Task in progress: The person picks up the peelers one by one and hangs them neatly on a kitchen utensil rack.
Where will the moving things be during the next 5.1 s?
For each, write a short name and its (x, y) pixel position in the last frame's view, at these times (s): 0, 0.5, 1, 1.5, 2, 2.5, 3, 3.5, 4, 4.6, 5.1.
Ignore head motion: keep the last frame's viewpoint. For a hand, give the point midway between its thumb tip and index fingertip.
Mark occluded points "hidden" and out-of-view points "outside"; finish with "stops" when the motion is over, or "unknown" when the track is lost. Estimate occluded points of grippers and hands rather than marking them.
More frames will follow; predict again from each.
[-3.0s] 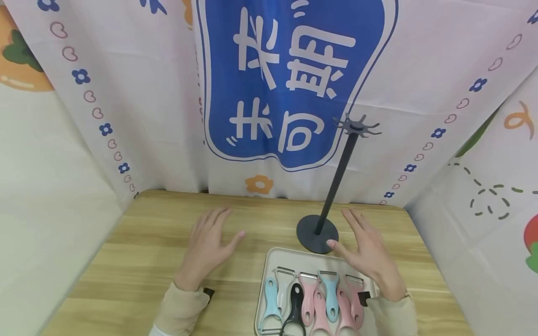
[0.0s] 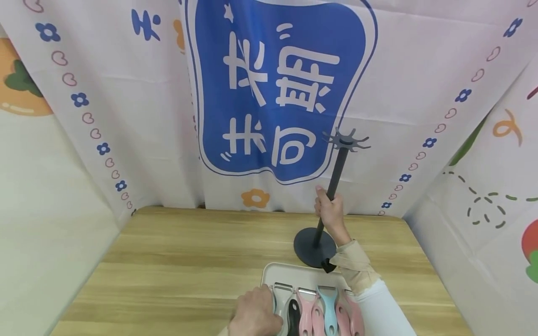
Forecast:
light blue peeler: (274, 304) (274, 293) (285, 258) (300, 220) (314, 189) (328, 169) (333, 166) stops
left hand: (263, 312) (264, 297) (279, 261) (294, 223) (306, 191) (319, 171) (325, 167) (329, 166) (328, 166) (324, 174) (306, 213)

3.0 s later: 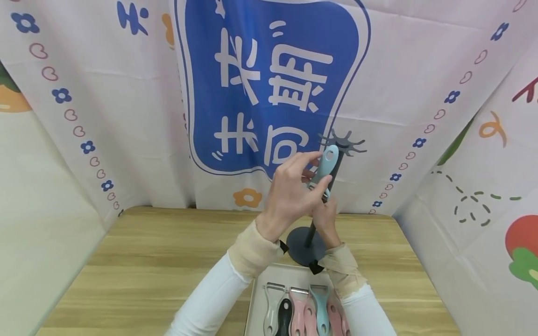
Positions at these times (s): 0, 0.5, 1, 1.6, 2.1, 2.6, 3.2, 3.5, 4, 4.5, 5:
left hand: (318, 167) (322, 167) (321, 166) (317, 174) (299, 213) (289, 254) (277, 291) (268, 302) (266, 304) (266, 303) (264, 299)

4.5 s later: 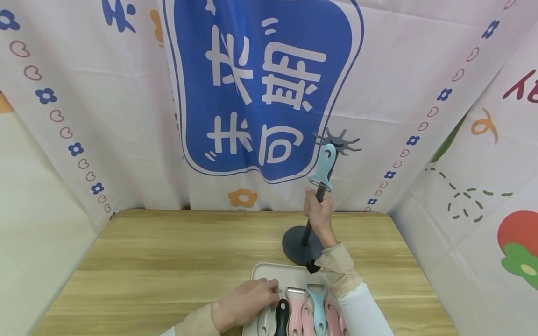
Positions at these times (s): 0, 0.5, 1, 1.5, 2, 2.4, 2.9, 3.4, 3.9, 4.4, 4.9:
white peeler: (266, 317) (266, 315) (277, 305) (286, 279) (287, 257) (280, 232) (269, 189) (280, 165) (300, 154) (306, 153) (312, 155)
left hand: (263, 304) (260, 300) (262, 291) (272, 283) (277, 262) (272, 237) (261, 197) (270, 176) (287, 164) (293, 161) (298, 161)

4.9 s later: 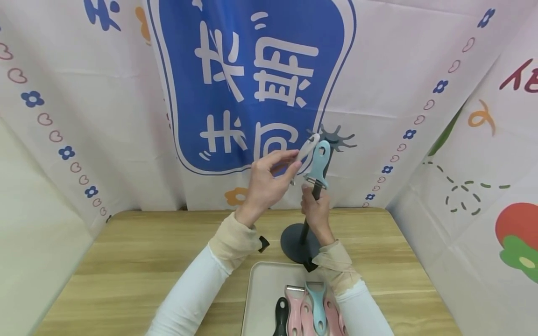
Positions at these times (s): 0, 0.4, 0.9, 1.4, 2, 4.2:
left hand: (292, 159) (293, 161) (296, 163) (295, 165) (279, 197) unknown

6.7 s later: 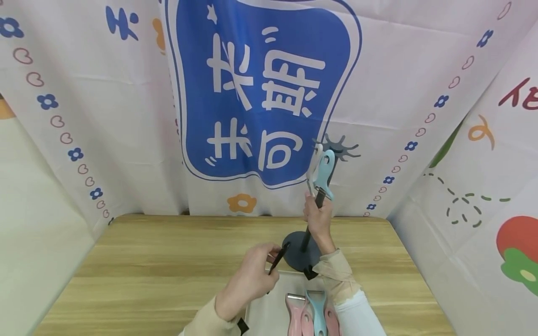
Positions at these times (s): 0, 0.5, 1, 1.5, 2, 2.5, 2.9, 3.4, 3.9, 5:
black peeler: (277, 259) (281, 237) (283, 198) (289, 173) (295, 155) (304, 152) (305, 149) (310, 153) (309, 156) (308, 167)
left hand: (272, 261) (276, 238) (277, 201) (283, 179) (291, 159) (298, 155) (299, 152) (303, 155) (304, 158) (290, 173)

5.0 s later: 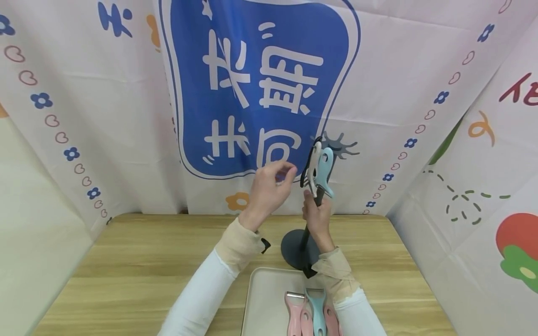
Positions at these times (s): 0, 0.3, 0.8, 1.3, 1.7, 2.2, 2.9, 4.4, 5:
pink peeler: (294, 315) (294, 315) (294, 315) (294, 315) (295, 321) (294, 326) (293, 328) (295, 257) (286, 204)
left hand: (289, 171) (282, 198) (280, 243) (291, 289) (292, 309) (295, 318) (293, 322) (291, 260) (276, 209)

